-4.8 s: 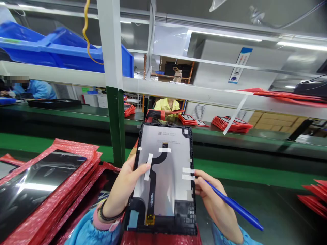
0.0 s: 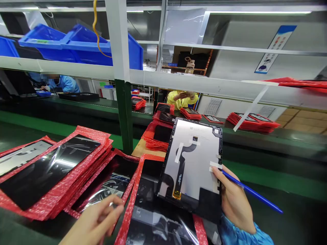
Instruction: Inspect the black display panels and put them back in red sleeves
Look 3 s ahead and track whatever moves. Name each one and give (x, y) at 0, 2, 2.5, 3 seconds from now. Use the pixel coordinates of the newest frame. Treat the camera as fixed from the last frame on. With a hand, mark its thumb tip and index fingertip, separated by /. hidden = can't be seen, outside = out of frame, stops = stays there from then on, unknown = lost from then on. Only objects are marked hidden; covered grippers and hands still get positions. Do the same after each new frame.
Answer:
black display panel with silver back: (192, 167) (174, 163) (180, 155) (176, 158)
blue plastic pry tool: (250, 191) (222, 181) (214, 188) (216, 188)
clear protective film: hidden (174, 163) (180, 155) (161, 139)
right hand: (212, 165)/(214, 159) (206, 167)/(190, 157) (203, 173)/(186, 158) (204, 174)/(192, 159)

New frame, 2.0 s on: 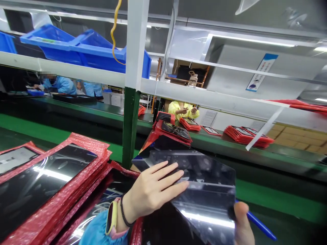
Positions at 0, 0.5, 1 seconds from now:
black display panel with silver back: (192, 191) (199, 181) (194, 184)
blue plastic pry tool: (255, 220) (247, 230) (248, 230)
clear protective film: (192, 191) (199, 181) (177, 159)
left hand: (175, 187)/(187, 184) (178, 196)/(187, 203) (153, 153)/(154, 155)
right hand: (234, 200)/(206, 181) (232, 209)/(200, 181) (231, 208)/(207, 184)

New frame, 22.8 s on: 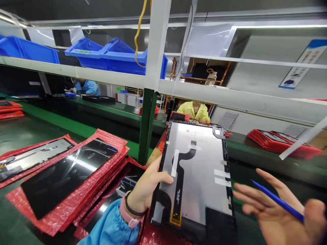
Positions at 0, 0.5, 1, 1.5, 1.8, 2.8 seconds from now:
black display panel with silver back: (195, 178) (192, 181) (193, 185) (194, 187) (196, 191) (202, 184)
blue plastic pry tool: (278, 201) (268, 221) outside outside outside (282, 233)
left hand: (175, 180)/(176, 159) (177, 171)/(175, 158) (179, 181)/(175, 161) (180, 181)/(170, 160) (179, 185)/(170, 161) (172, 184)/(191, 183)

